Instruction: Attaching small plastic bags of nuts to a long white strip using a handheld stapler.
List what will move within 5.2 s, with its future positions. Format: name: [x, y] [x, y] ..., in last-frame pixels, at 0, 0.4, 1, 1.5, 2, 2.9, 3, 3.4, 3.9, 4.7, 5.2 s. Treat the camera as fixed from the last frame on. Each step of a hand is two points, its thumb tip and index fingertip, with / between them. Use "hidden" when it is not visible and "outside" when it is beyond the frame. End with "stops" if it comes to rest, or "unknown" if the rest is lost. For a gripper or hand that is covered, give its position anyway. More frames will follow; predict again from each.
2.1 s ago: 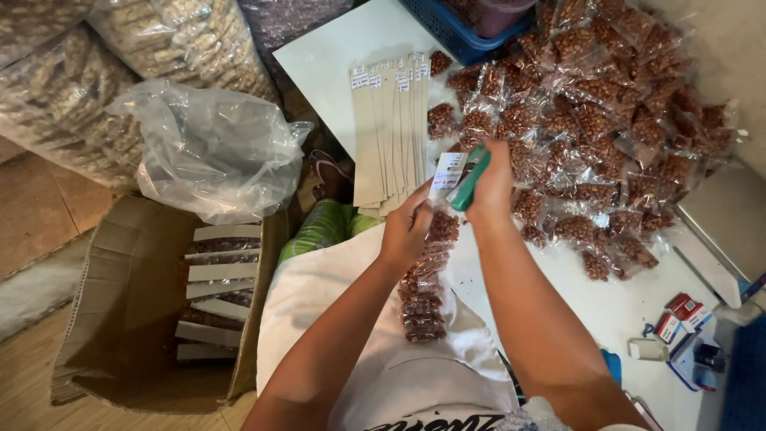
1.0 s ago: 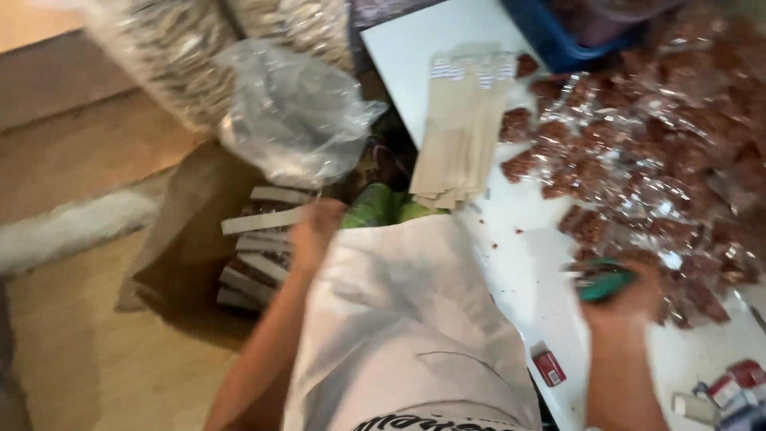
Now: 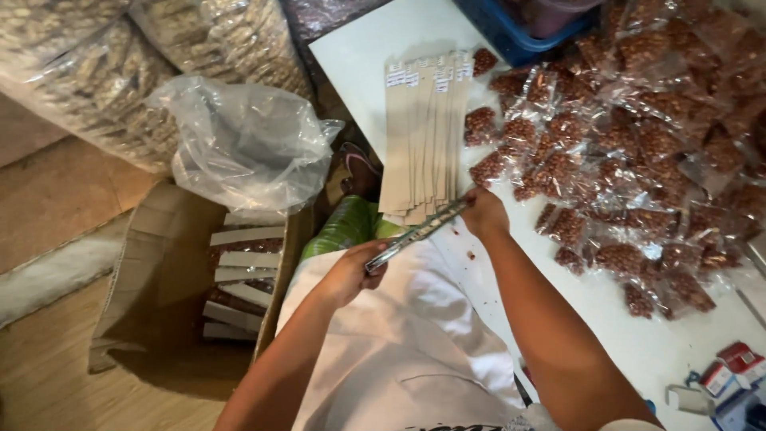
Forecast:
green handheld stapler: [419, 233] [424, 237] [461, 267] [477, 261] [495, 150] [518, 241] [511, 238] [504, 258] [511, 248] [488, 221] [497, 240]
long white labelled strip: hidden hidden hidden hidden hidden [400, 151] [404, 158] [468, 136] [462, 156] [507, 129] [367, 168]
small clear bag of nuts: hidden hidden hidden hidden hidden [496, 221] [495, 224] [455, 290] [461, 277] [455, 269] [381, 249]
left hand: [382, 245]/[396, 241] [393, 241]/[407, 243] [426, 254]/[437, 266] [462, 260]/[461, 236] [421, 194]/[390, 181] [404, 214]/[396, 199] [418, 237]/[400, 208] [446, 238]/[443, 236] [447, 236]/[453, 228] [445, 244]/[450, 238] [367, 216]/[371, 200]
right hand: [461, 209]/[464, 200] [458, 258]/[459, 242] [413, 288]/[419, 240] [471, 229]/[457, 221] [493, 170]/[489, 132] [516, 252]/[520, 226] [515, 250]/[513, 231] [472, 270]/[481, 261] [471, 257]/[490, 249] [501, 188]/[493, 192] [470, 253]/[487, 252]

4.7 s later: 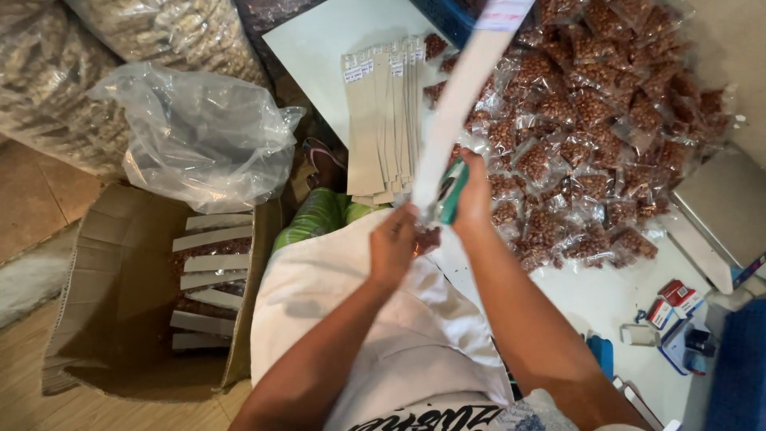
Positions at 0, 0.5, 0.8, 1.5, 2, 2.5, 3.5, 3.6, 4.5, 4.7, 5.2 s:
green handheld stapler: [451, 192] [462, 213] [456, 222] [452, 178] [442, 177] [482, 228] [449, 170] [448, 169] [459, 194] [453, 197] [431, 180]
long white labelled strip: [461, 102] [332, 146] [381, 124] [419, 105] [430, 101] [351, 132] [451, 99] [469, 97] [411, 179] [413, 166] [422, 135]
small clear bag of nuts: [425, 239] [352, 226] [389, 239] [422, 222] [408, 231] [385, 234] hidden hidden [404, 275] [405, 274] [412, 284]
small clear bag of nuts: hidden [431, 216] [426, 257] [424, 218] [408, 224] [384, 222] hidden hidden hidden hidden hidden
left hand: [413, 215]/[418, 210] [336, 194]/[339, 178] [382, 212]/[380, 199] [407, 215]/[408, 190] [395, 214]/[400, 209] [366, 208]/[365, 201] [413, 198]/[418, 171] [419, 199]/[427, 168] [397, 207]/[406, 209] [400, 206]/[409, 210] [406, 211]/[407, 184]
right hand: [460, 158]/[454, 164] [438, 227]/[453, 226] [439, 242]/[434, 228] [461, 124]/[457, 146] [442, 153]/[439, 165] [465, 231]/[477, 222] [468, 119]/[450, 141] [472, 128]/[453, 143] [438, 205]/[440, 198] [430, 206]/[433, 200] [444, 137]/[435, 157]

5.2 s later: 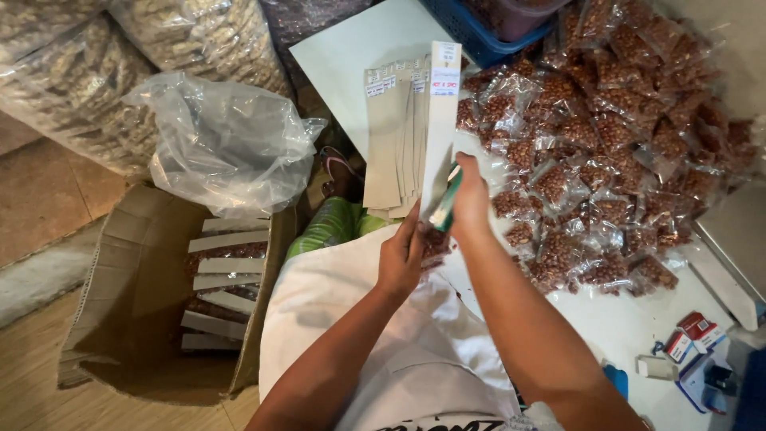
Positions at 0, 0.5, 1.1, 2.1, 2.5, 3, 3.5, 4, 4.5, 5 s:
green handheld stapler: [446, 199] [483, 189] [463, 215] [449, 199] [452, 200] [446, 229] [491, 172] [512, 224] [465, 220] [448, 210]
long white labelled strip: [439, 153] [416, 232] [420, 192] [453, 181] [378, 228] [390, 239] [402, 233] [415, 220] [426, 210] [449, 205]
small clear bag of nuts: [422, 301] [427, 312] [417, 294] [400, 325] [392, 341] [406, 332] [410, 332] [410, 325] [407, 317] hidden
small clear bag of nuts: [436, 243] [426, 263] hidden hidden hidden hidden hidden hidden hidden hidden
small clear bag of nuts: [457, 176] [457, 176] [457, 176] [457, 176] [457, 176] [457, 176] [457, 176] [463, 236] [430, 252] hidden
left hand: [420, 229]/[422, 201] [405, 237]/[395, 235] [403, 223]/[413, 222] [424, 229]/[428, 199] [366, 248]/[371, 248] [384, 242]/[387, 250] [408, 239]/[400, 245] [418, 239]/[413, 222] [417, 233]/[423, 223] [422, 240]/[425, 208]
right hand: [462, 157]/[451, 175] [477, 202]/[501, 182] [439, 222]/[439, 213] [472, 157]/[455, 173] [439, 211]/[441, 208] [448, 236]/[437, 215] [474, 191]/[492, 187] [488, 238]/[486, 228] [436, 227]/[446, 226] [468, 163]/[454, 174]

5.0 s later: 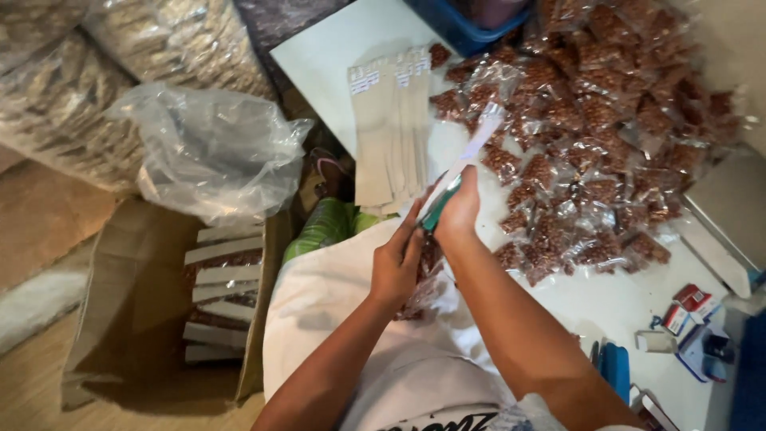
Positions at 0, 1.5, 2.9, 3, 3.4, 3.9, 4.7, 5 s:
green handheld stapler: [440, 202] [462, 190] [462, 192] [459, 190] [477, 175] [439, 179] [454, 185] [465, 173]
long white labelled strip: [440, 198] [425, 210] [423, 218] [422, 216] [431, 213] [422, 223] stops
left hand: [417, 235]/[417, 203] [414, 212]/[416, 198] [406, 198]/[417, 192] [409, 195]/[421, 188] [416, 206]/[417, 188] [416, 213]/[416, 187] [396, 179]/[403, 176] [406, 186]/[406, 175]
right hand: [456, 154]/[443, 166] [436, 189]/[443, 190] [438, 203]/[441, 196] [433, 200]/[438, 194] [463, 161]/[457, 161] [449, 143]/[444, 149] [427, 188]/[437, 191] [444, 168]/[445, 169]

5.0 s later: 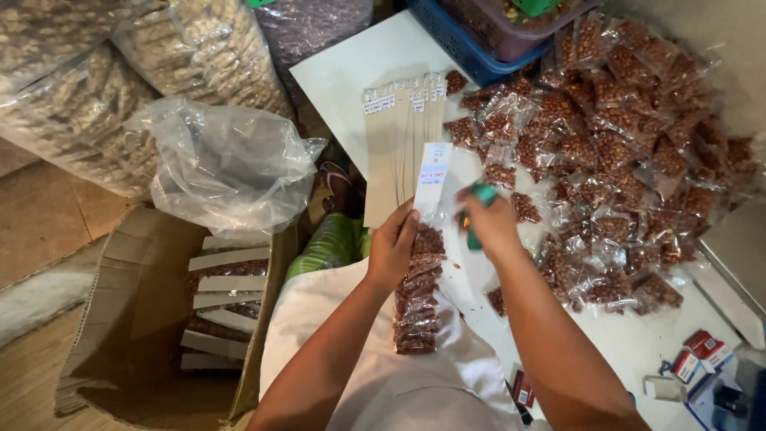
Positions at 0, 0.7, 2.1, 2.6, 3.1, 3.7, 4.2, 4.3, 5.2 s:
green handheld stapler: [479, 206] [535, 179] [469, 182] [577, 211] [596, 270] [477, 120] [469, 131] [484, 166] [499, 253]
long white labelled strip: [425, 245] [414, 258] [432, 247] [369, 224] [230, 281] stops
long white labelled strip: hidden hidden hidden hidden hidden hidden [380, 159] [381, 155] [358, 162]
left hand: [418, 216]/[419, 203] [424, 225]/[423, 218] [431, 216]/[441, 188] [297, 271]/[299, 263] [258, 281]/[266, 268] [396, 206]/[373, 201] [384, 214]/[367, 210] [383, 205]/[369, 203] [378, 261]/[378, 259]
right hand: [457, 199]/[458, 200] [507, 176]/[516, 183] [497, 135]/[474, 159] [554, 228]/[542, 212] [558, 261]/[576, 244] [473, 136]/[477, 107] [477, 144]/[471, 118] [492, 176]/[481, 148] [482, 263]/[489, 252]

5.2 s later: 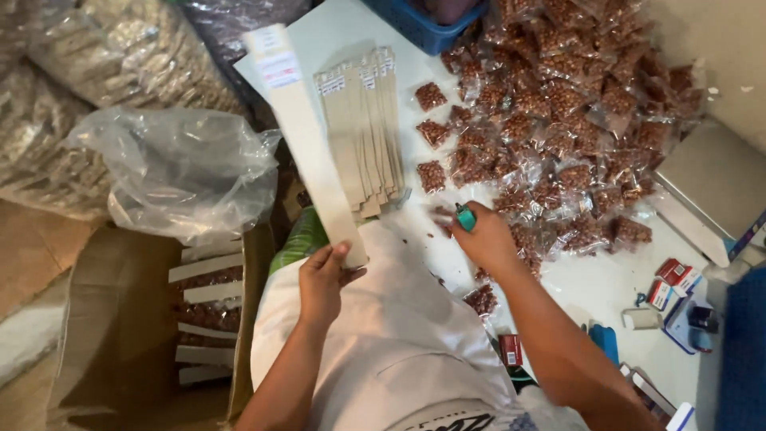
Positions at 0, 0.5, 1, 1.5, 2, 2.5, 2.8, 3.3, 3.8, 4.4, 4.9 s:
green handheld stapler: [464, 218] [438, 224] [444, 202] [424, 221] [506, 214] [449, 221] [455, 212] [434, 201] [524, 180] [450, 211] [433, 200]
long white labelled strip: [309, 150] [365, 168] [359, 133] [445, 125] [357, 149] [389, 151] [400, 124] [500, 135] [373, 183] [398, 143] [473, 133]
small clear bag of nuts: [444, 220] [401, 268] [399, 260] [406, 267] [387, 263] [407, 260] [405, 252] [397, 265] [389, 278] [410, 260] hidden
left hand: [346, 245]/[347, 243] [381, 233]/[387, 227] [387, 238]/[387, 222] [394, 246]/[393, 228] [383, 235]/[381, 217] [399, 225]/[405, 222] [388, 227]/[391, 214] [402, 241]/[408, 215] [392, 240]/[385, 229] [396, 224]/[404, 223] [409, 233]/[415, 197]
right hand: [450, 230]/[455, 219] [407, 241]/[419, 238] [411, 198]/[422, 203] [424, 194]/[423, 206] [483, 231]/[494, 224] [414, 221]/[425, 218] [436, 200]/[437, 206] [454, 165]/[432, 181] [507, 191]/[520, 175] [421, 219]/[429, 215] [468, 155]/[442, 173]

